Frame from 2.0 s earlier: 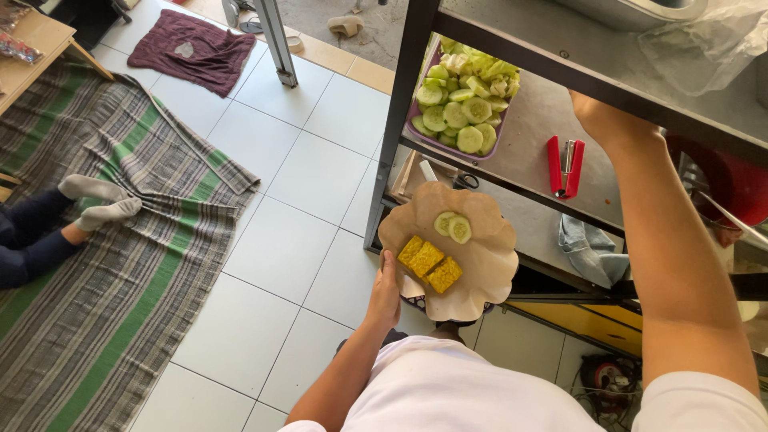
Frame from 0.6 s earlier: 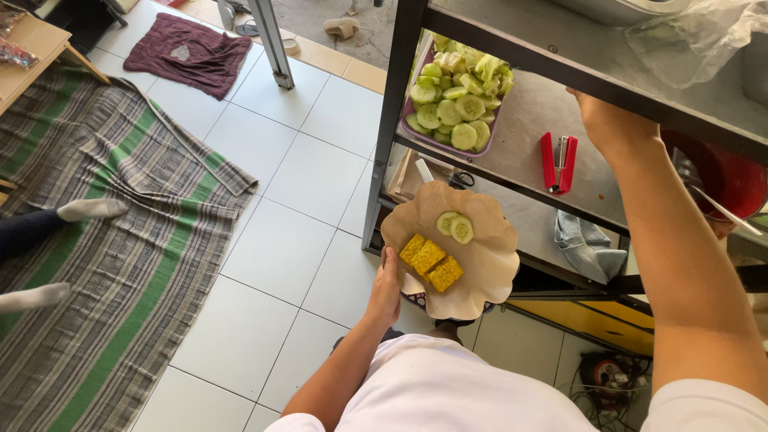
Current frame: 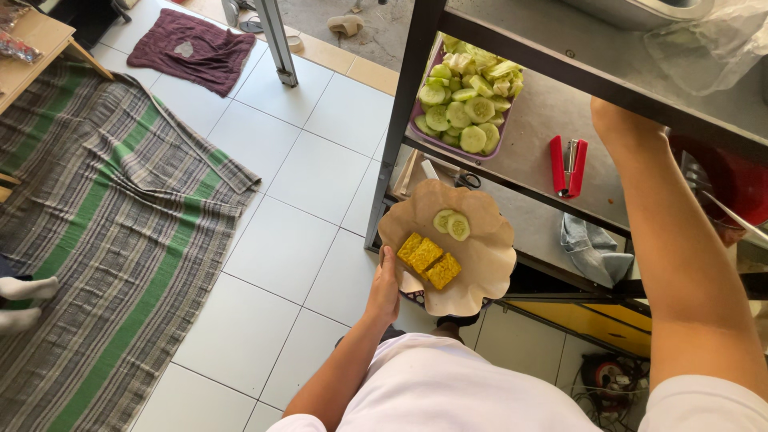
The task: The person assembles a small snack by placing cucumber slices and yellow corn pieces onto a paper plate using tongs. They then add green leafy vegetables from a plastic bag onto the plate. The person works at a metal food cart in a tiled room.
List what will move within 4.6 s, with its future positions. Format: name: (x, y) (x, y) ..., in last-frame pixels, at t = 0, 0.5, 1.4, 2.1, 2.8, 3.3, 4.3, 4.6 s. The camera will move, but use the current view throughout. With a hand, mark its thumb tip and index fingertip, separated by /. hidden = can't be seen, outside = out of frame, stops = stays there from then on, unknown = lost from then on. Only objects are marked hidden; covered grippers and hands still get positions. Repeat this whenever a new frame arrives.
paper-lined plate with food: (448, 250) (449, 251) (448, 244) (418, 238) (413, 236) (430, 272) (433, 279) (438, 278)
green-tipped metal tongs: hidden hidden (526, 88) (539, 108) (553, 130) (483, 259) (465, 237) (475, 243)
pale cabbage piece: hidden hidden hidden hidden (486, 100) (417, 256) (422, 249) (438, 251)
left hand: (387, 250)/(400, 243) (388, 251)/(399, 244) (390, 245)/(400, 244) (364, 247)/(382, 241) (354, 243)/(370, 232) (369, 253)/(388, 250) (372, 254)/(385, 248) (376, 253)/(387, 247)
right hand: (608, 82)/(611, 81) (560, 50)/(555, 44) (539, 108)/(567, 104) (498, 38)/(507, 20) (575, 162)/(573, 148) (508, 270)/(511, 254) (484, 255)/(490, 241) (493, 262)/(497, 245)

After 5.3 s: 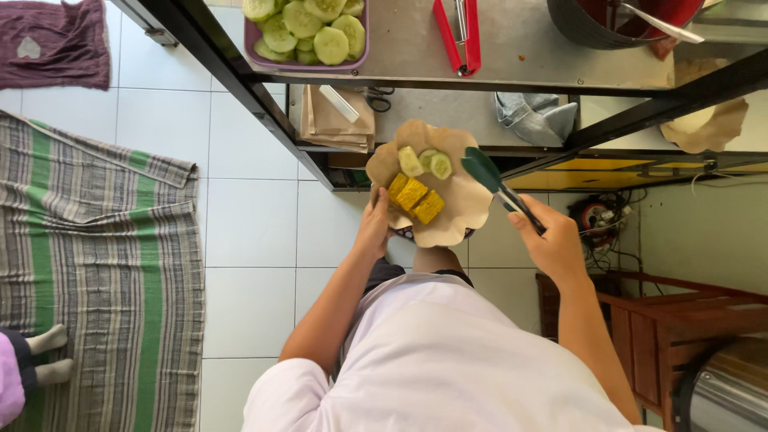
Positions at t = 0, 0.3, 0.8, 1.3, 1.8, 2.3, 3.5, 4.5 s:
paper-lined plate with food: (430, 184) (447, 147) (443, 135) (436, 126) stops
green-tipped metal tongs: (502, 190) (534, 197) (506, 176) (474, 147) (484, 140) (488, 165) (408, 183) (385, 193)
pale cabbage piece: (409, 161) (422, 131) (413, 117) (408, 112) stops
clear plastic bag of greens: outside outside outside outside outside outside (299, 204) (370, 234)
left hand: (383, 191)/(390, 184) (409, 167)/(410, 158) (413, 150)/(398, 150) (413, 166)/(422, 177) outside outside (284, 200)/(301, 179) (343, 216)/(353, 220)
right hand: (510, 214)/(514, 197) (536, 223)/(543, 207) (509, 201)/(514, 186) (483, 172)/(488, 156) (487, 168)/(490, 150) (492, 192)/(493, 179) (381, 214)/(398, 204) (384, 236)/(395, 218)

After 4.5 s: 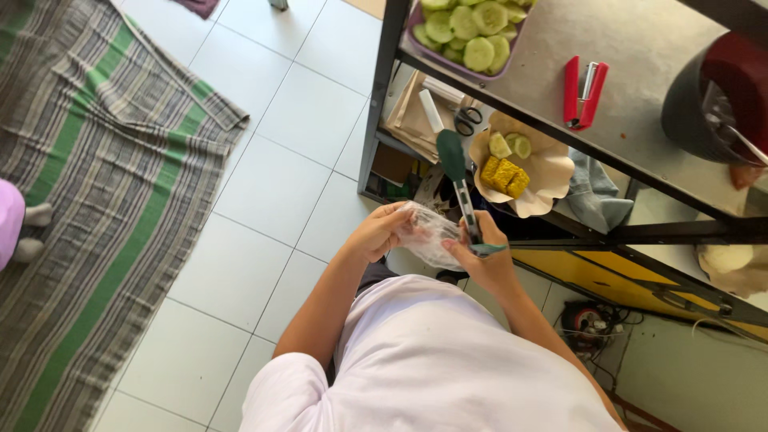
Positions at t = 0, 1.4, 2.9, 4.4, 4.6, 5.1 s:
green-tipped metal tongs: (466, 204) (490, 207) (501, 228) (471, 231) (480, 234) (479, 224)
clear plastic bag of greens: (430, 235) (429, 236) (423, 195) stops
left hand: (412, 208)/(417, 217) (417, 223)/(430, 203) (390, 181)/(400, 180) (396, 195)/(399, 182) (396, 189)/(404, 181) (386, 184)/(386, 182)
right hand: (447, 241)/(464, 230) (456, 235)/(462, 227) (531, 280)/(506, 231) (489, 264)/(459, 219) (547, 255)/(459, 231) (496, 251)/(493, 240)

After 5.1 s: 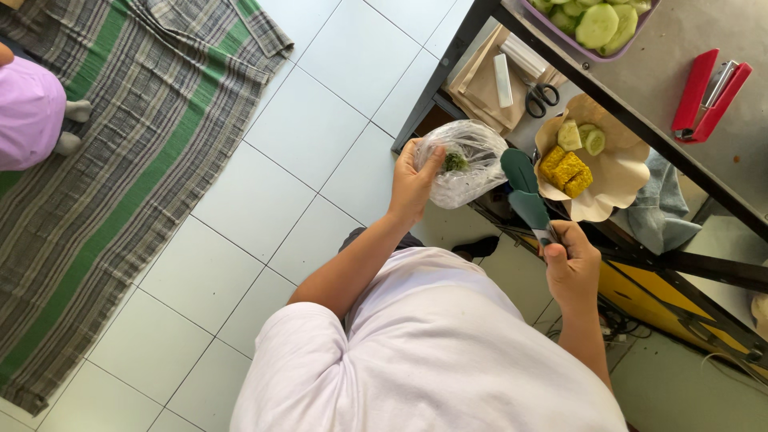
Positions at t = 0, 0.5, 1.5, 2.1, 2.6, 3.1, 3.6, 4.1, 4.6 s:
green-tipped metal tongs: (534, 210) (516, 215) (527, 219) (562, 210) (617, 167) (600, 158) (623, 187) (587, 210) (588, 200)
clear plastic bag of greens: (462, 163) (464, 163) (467, 170) (469, 171) (471, 175) (463, 173) (476, 176) (491, 186) (500, 209)
green herb sprig: hidden hidden (474, 170) (531, 151) (604, 122) (591, 121) stops
left hand: (439, 147)/(439, 144) (445, 150)/(441, 147) (446, 151)/(445, 150) (447, 151)/(447, 150) (452, 153)/(450, 151) (443, 153)/(443, 149) (457, 154)/(457, 151) (445, 149)/(475, 154) (490, 207)/(487, 159)
right hand: (550, 244)/(543, 230) (519, 237)/(538, 227) (535, 241)/(548, 232) (577, 237)/(566, 240) (619, 192)/(611, 200) (605, 181)/(605, 188) (627, 213)/(601, 219) (531, 239)/(554, 229) (531, 218)/(566, 206)

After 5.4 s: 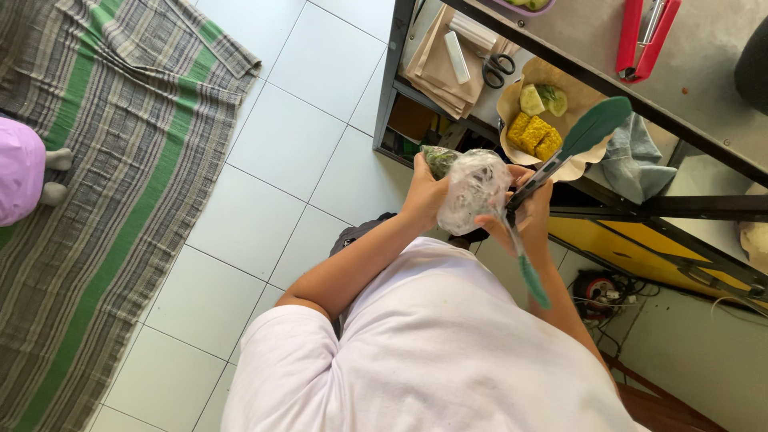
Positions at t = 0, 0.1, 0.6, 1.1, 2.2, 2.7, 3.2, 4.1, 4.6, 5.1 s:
green-tipped metal tongs: (538, 192) (520, 196) (604, 189) (626, 189) (602, 168) (603, 169) (595, 185) (578, 191) (568, 194) (568, 195)
clear plastic bag of greens: (468, 187) (472, 182) (511, 182) (518, 180) hidden outside hidden hidden hidden hidden
left hand: (465, 170)/(444, 155) (474, 182)/(440, 151) (479, 180)/(463, 144) (464, 173)/(475, 134) outside outside outside (528, 39)/outside (523, 28)/outside (524, 21)/outside
right hand: (476, 219)/(519, 181) (463, 219)/(512, 176) (546, 187)/(587, 182) (573, 183)/(605, 182) (538, 178)/(576, 165) (541, 179)/(576, 167) (535, 194)/(569, 187) (521, 208)/(549, 200) (518, 210)/(543, 204) (517, 214)/(543, 206)

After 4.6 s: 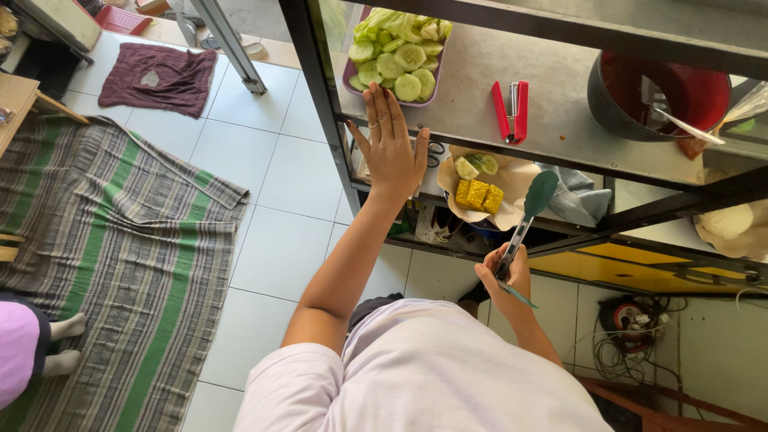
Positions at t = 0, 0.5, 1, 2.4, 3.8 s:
green-tipped metal tongs: (516, 240) (515, 241) (530, 251) (573, 258) (464, 219)
left hand: (424, 128)/(387, 94) (424, 122)/(390, 87) (491, 152)/(486, 110) (651, 110)/(620, 40) (440, 276)/(451, 167)
right hand: (478, 264)/(497, 253) (478, 268)/(498, 256) (490, 274)/(510, 264) (523, 277)/(546, 271) (468, 261)/(474, 238)

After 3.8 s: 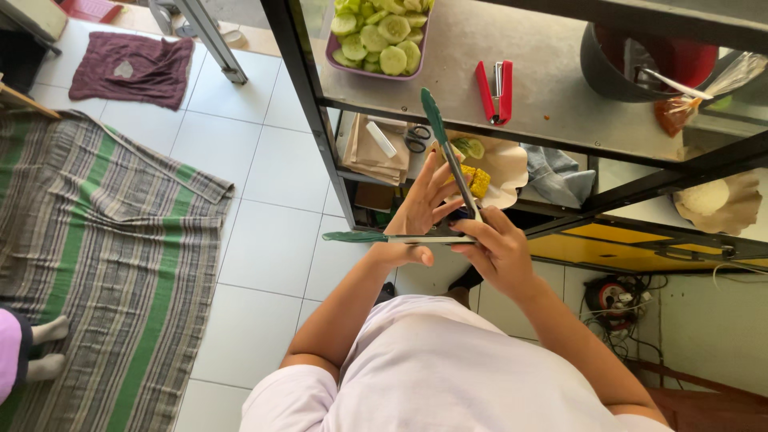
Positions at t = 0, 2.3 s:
left hand: (424, 262)/(432, 151) (426, 201)/(438, 192)

